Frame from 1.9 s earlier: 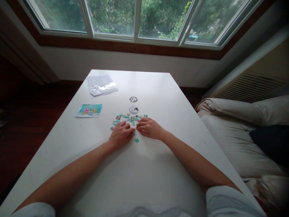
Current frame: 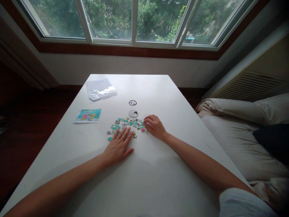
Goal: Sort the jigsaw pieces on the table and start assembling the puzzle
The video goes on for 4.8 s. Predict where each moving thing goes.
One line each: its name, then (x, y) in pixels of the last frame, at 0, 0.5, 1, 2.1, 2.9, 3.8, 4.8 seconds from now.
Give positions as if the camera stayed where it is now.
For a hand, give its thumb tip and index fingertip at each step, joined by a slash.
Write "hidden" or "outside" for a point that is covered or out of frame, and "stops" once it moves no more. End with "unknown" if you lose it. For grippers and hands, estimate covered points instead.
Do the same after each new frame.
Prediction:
teal jigsaw piece: hidden hidden (146, 119) (146, 118) (148, 119) (136, 128) (136, 130)
right hand: (145, 124)/(144, 124) (144, 120)/(142, 115) (149, 119)/(145, 119) (148, 120)/(146, 119) (149, 120)/(148, 120) (137, 131)/(135, 130) (137, 136)/(137, 130)

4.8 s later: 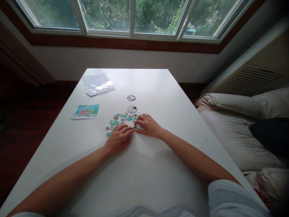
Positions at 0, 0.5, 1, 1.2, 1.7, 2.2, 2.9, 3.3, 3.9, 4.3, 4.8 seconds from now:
teal jigsaw piece: (135, 125) hidden hidden hidden hidden (134, 129) (134, 129) (134, 129) (138, 133) (137, 133) (137, 130)
left hand: (130, 137)/(135, 132) (131, 139)/(136, 133) (132, 140)/(136, 133) (132, 140)/(136, 133) (132, 139)/(137, 133) (131, 138)/(136, 133) (130, 139)/(134, 135) (131, 139)/(136, 134) (135, 147)/(140, 138) (131, 139)/(136, 132) (130, 137)/(133, 133)
right hand: (136, 131)/(135, 125) (136, 131)/(135, 125) (136, 129)/(136, 125) (135, 128)/(136, 126) (136, 128)/(136, 126) (137, 128)/(136, 126) (137, 128)/(136, 126) (137, 127)/(136, 126) (138, 126)/(135, 126) (138, 131)/(141, 129) (137, 132)/(137, 129)

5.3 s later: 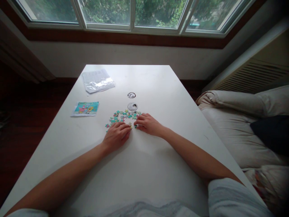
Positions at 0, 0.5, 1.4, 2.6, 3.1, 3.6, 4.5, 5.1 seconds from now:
yellow and black jigsaw section: (130, 125) (129, 125) (132, 125) (133, 125) (134, 125) (134, 125) (134, 126) (132, 131)
right hand: (137, 128)/(135, 126) (136, 126)/(140, 125) (137, 127)/(136, 123) (137, 126)/(135, 125) (135, 127)/(135, 124) (135, 127)/(135, 124) (138, 126)/(136, 127) (148, 113)/(147, 115)

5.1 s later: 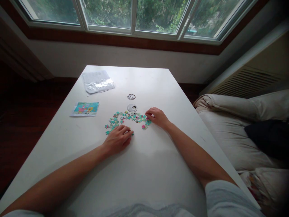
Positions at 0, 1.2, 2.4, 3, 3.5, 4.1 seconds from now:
teal patterned jigsaw piece: (146, 115) (135, 123) (135, 123) (133, 126) (132, 128) (131, 129)
left hand: (129, 138)/(134, 134) (126, 131)/(129, 130) (125, 129)/(131, 126) (128, 132)/(132, 129) (129, 131)/(133, 127) (129, 131)/(133, 126)
right hand: (147, 115)/(147, 116) (138, 124)/(136, 125) (136, 122)/(138, 126) (135, 125)/(137, 128) (135, 127)/(137, 129) (136, 127)/(136, 129)

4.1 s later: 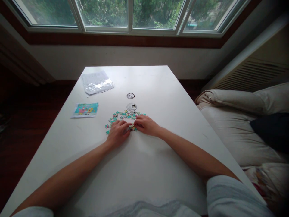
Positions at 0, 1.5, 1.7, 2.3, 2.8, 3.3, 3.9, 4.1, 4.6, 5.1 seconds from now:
left hand: (129, 131)/(132, 125) (128, 137)/(133, 132) (129, 137)/(134, 132) (131, 140)/(135, 135) (127, 132)/(130, 128) (120, 124)/(119, 125) (123, 124)/(123, 124) (122, 125)/(123, 124) (120, 125)/(121, 124) (120, 127)/(122, 125)

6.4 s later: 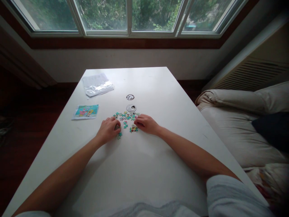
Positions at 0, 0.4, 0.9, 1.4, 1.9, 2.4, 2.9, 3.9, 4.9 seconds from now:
small multicolored jigsaw piece: (117, 125) (120, 125) (128, 127) (130, 127) (132, 124) (135, 124) (136, 124) (135, 124) hidden
left hand: (119, 129)/(120, 127) (121, 129)/(121, 128) (126, 127)/(126, 125) (127, 127)/(128, 127) (127, 127)/(123, 134) (131, 138)/(135, 136) (131, 139)/(135, 137) (131, 139)/(136, 137) (129, 140)/(133, 138)
right hand: (136, 124)/(135, 126) (136, 124)/(135, 126) (131, 129)/(132, 129) (132, 126)/(133, 128) (134, 125)/(134, 125) (137, 124)/(136, 125) (137, 125)/(137, 126) (135, 125)/(136, 126) (124, 114)/(123, 113)

